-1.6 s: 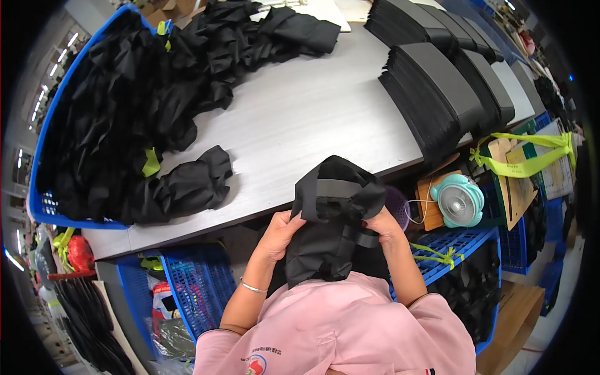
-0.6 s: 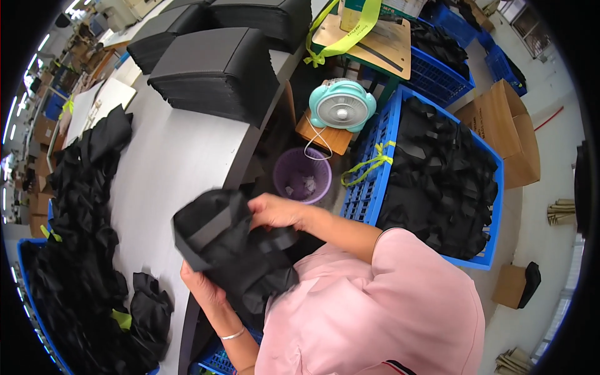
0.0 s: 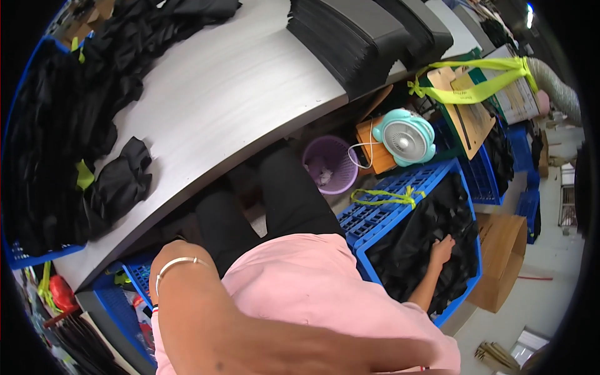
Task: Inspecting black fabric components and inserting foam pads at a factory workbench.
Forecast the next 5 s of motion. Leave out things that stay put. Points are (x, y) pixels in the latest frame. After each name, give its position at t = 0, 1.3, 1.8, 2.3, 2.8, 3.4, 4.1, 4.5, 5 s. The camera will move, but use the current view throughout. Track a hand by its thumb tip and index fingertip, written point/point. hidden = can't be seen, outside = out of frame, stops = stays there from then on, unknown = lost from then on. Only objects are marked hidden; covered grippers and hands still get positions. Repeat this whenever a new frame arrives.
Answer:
black fabric pouch with strap: (122, 178) (170, 111) (201, 122) (235, 145) (246, 156) (261, 137) (197, 180) (205, 186) (253, 214)
left hand: (395, 343)/(421, 306) (187, 374)/(126, 351) (212, 140)/(203, 121) (294, 202)/(296, 189) (291, 204)/(271, 157) (295, 203)/(258, 154) (163, 128)/(172, 128) (185, 149)/(192, 148) (235, 210)/(257, 203)
right hand: (436, 240)/(447, 236) (202, 124)/(194, 121) (243, 148)/(241, 136) (259, 158)/(250, 149) (236, 167)/(227, 156) (242, 154)/(237, 136) (229, 237)/(222, 218) (252, 162)/(260, 138) (209, 171)/(215, 182)

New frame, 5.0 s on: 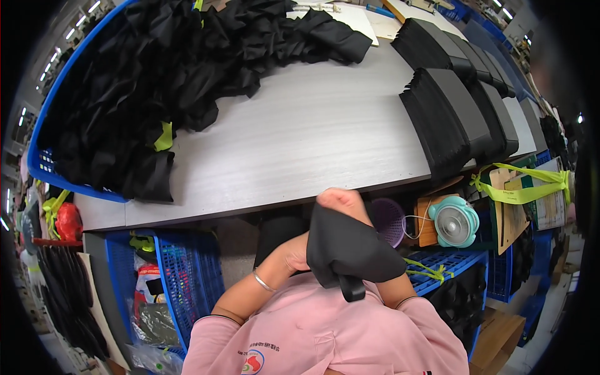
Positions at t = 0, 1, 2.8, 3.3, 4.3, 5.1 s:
black fabric pouch with strap: (349, 248) (279, 228) (313, 155) (324, 155) (329, 147) (329, 147)
dark grey foam pad: (461, 107) (461, 107) (461, 107) (461, 107) (461, 107) (393, 172)
left hand: (333, 239)/(352, 240) (297, 187)/(299, 168) (274, 184)/(274, 175) (296, 165)/(311, 159) (298, 173)/(283, 153) (354, 219)/(362, 210)
right hand: (319, 197)/(318, 208) (330, 233)/(339, 234) (364, 161)/(362, 153) (342, 175)/(334, 167) (421, 138)/(434, 124) (382, 200)/(388, 204)

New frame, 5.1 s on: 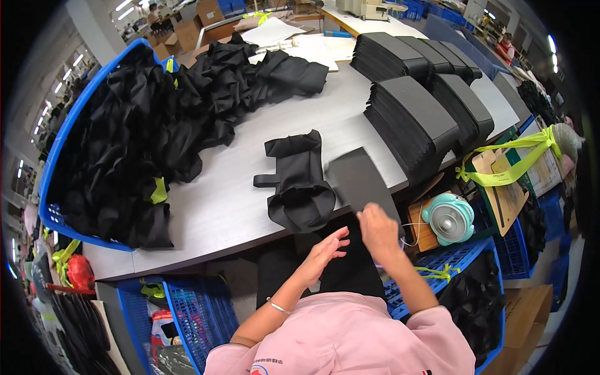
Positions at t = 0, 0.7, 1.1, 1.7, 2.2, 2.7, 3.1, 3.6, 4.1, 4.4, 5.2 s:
black fabric pouch with strap: (298, 180) (298, 180) (298, 180) (308, 172) (340, 184) (328, 194) (292, 202) (294, 210) (324, 211) (336, 209) (328, 195)
dark grey foam pad: (364, 187) (320, 259) (331, 251) (333, 244) hidden hidden hidden (303, 276) (338, 272) hidden hidden
left hand: (335, 239)/(345, 229) (322, 257)/(338, 245) (344, 254)/(347, 245) (284, 222)/(283, 203) (330, 235)/(339, 225) (314, 251)/(325, 242) (301, 254)/(313, 248) (286, 261)/(271, 234) (317, 267)/(320, 244) (333, 265)/(340, 240) (316, 259)/(307, 234)
right hand: (360, 216)/(366, 218) (347, 278)/(349, 277) (344, 279)/(352, 259) (346, 254)/(341, 236) (352, 250)/(346, 230) (336, 246)/(336, 240) (308, 237)/(305, 231) (313, 236)/(315, 223) (349, 235)/(339, 223) (354, 230)/(346, 219) (334, 222)/(338, 210)

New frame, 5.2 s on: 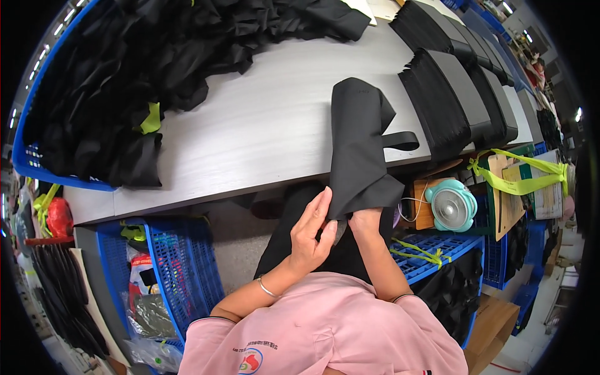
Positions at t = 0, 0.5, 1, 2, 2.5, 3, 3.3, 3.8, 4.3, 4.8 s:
black fabric pouch with strap: (361, 150) (334, 135) (327, 124) (319, 140) (323, 141) (322, 141) (315, 160) (322, 169) (302, 166) (303, 170)
left hand: (331, 221)/(329, 190) (301, 197)/(309, 189) (314, 205)/(318, 207) (297, 199)/(277, 182) (350, 205)/(359, 191) (357, 194)/(355, 187) (335, 166)/(343, 147) (312, 149)/(312, 130) (268, 114)/(263, 112) (261, 125)/(259, 125)
right hand: (354, 181)/(358, 168) (328, 187)/(327, 182) (313, 189)/(315, 184) (301, 192)/(304, 175) (300, 203)/(300, 187) (308, 193)/(309, 175) (310, 208)/(311, 202) (342, 236)/(351, 227) (343, 209)/(338, 214) (341, 206)/(340, 213)

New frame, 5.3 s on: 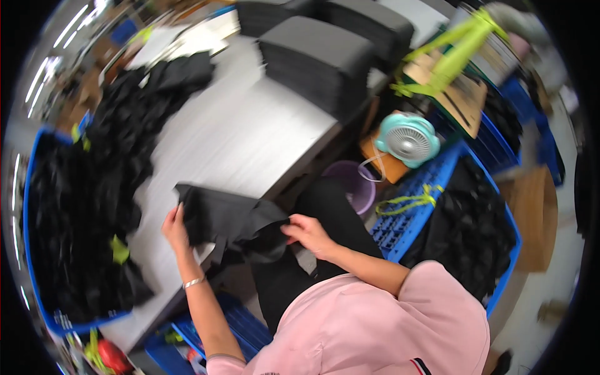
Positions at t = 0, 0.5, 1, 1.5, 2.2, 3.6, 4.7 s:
black fabric pouch with strap: (231, 222) (287, 195) (460, 250) (468, 257) hidden hidden hidden
black fabric pouch with strap: hidden hidden hidden hidden hidden (337, 222) (298, 247)
left hand: (180, 207)/(180, 206) (160, 209)/(169, 208) (160, 206)/(165, 205) (163, 211)/(168, 209) (178, 214)/(184, 214) (322, 265)/(318, 253) (269, 282)/(268, 282)
right hand: (283, 228)/(283, 229) (325, 209)/(321, 204) (447, 278)/(450, 274) (435, 249)/(445, 231) (408, 248)/(419, 228) (348, 235)/(341, 225) (342, 228)/(348, 223)

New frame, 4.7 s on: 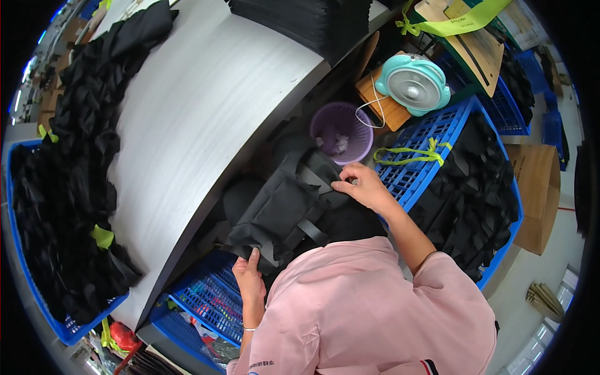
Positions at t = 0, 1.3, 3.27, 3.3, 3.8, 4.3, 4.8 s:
flat black fabric piece: (117, 272) (117, 272) (117, 272) (117, 272) (114, 273) (130, 265) (153, 224)
neon yellow-green ribbon: (102, 236) (102, 236) (102, 236) (102, 236) (102, 236) (103, 247) (111, 206)
left hand: (256, 249)/(255, 248) (255, 246)/(255, 255) (138, 236)/(132, 233) (124, 233)/(117, 232) (116, 223)/(114, 222) (168, 213)/(167, 213) (225, 245)/(214, 241)
right hand: (336, 186)/(343, 180) (329, 161)/(333, 163) (411, 175)/(414, 163) (391, 179)/(394, 165) (316, 207)/(320, 184) (333, 198)/(335, 178) (329, 199)/(332, 177)

